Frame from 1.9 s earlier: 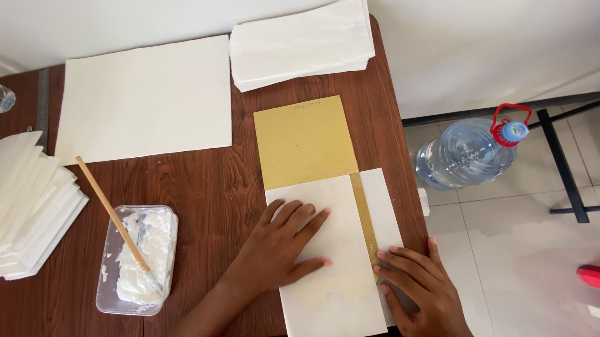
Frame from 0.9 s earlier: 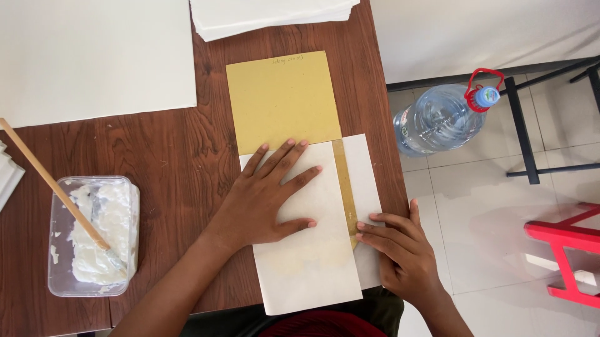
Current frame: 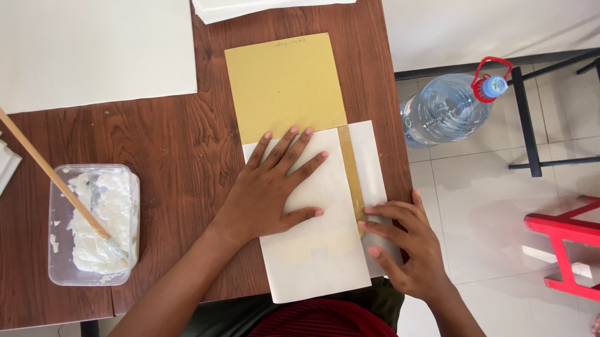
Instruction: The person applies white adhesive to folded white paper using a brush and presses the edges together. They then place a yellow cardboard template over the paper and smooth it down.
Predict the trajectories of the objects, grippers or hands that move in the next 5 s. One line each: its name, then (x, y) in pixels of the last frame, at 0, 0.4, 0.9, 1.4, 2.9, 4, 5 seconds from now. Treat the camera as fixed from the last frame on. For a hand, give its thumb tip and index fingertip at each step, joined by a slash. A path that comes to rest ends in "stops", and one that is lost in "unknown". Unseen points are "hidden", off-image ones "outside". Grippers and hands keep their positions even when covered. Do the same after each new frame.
left hand: (325, 211)/(326, 152) (324, 210)/(324, 153) (323, 205)/(326, 149) (291, 171)/(310, 145) outside/(303, 241) (308, 213)/(302, 152) (316, 223)/(301, 158)
right hand: (371, 246)/(362, 229) (365, 240)/(356, 229) (353, 243)/(330, 228) (333, 233)/(312, 206) (342, 200)/(329, 187) (339, 210)/(327, 191) outside/(40, 159)

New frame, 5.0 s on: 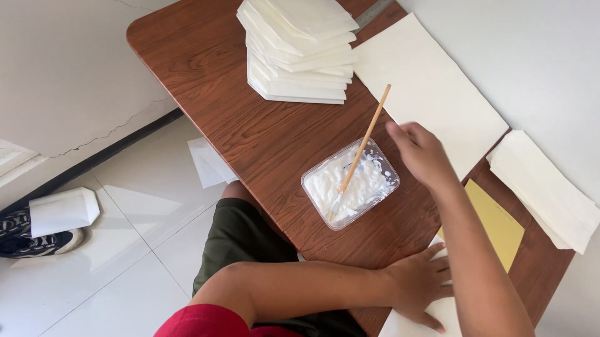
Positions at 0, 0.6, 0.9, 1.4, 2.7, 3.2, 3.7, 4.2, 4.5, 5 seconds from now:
wooden-handled glue brush: (362, 146) (429, 133) (464, 137) (489, 181) outside outside outside outside outside outside
left hand: (441, 333)/(466, 286) (442, 334)/(466, 284) (441, 329)/(465, 280) (449, 315)/(451, 285) outside/(495, 299) outside/(490, 296) outside/(494, 296) outside/(489, 291) outside/(489, 292) outside/(483, 297)
right hand: (390, 124)/(403, 143) (430, 119)/(420, 133) (441, 126)/(436, 138) (493, 177)/(464, 170) outside outside outside outside outside outside

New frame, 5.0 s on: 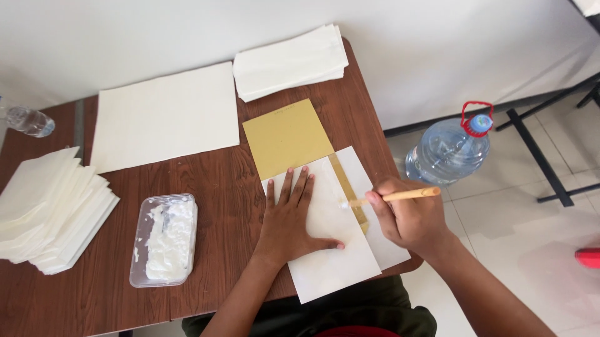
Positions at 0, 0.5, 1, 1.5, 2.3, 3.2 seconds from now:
wooden-handled glue brush: (388, 198) (378, 205) (369, 163) (401, 193) (404, 220) (397, 265)
left hand: (345, 247)/(316, 178) (344, 253)/(316, 184) (326, 250)/(304, 179) (333, 257)/(298, 169) (333, 255)/(298, 171) (324, 254)/(302, 180)
right hand: (373, 191)/(380, 201) (372, 204)/(379, 212) (360, 158)/(364, 164) (379, 191)/(381, 197) (389, 210)/(390, 219) (380, 256)/(385, 261)

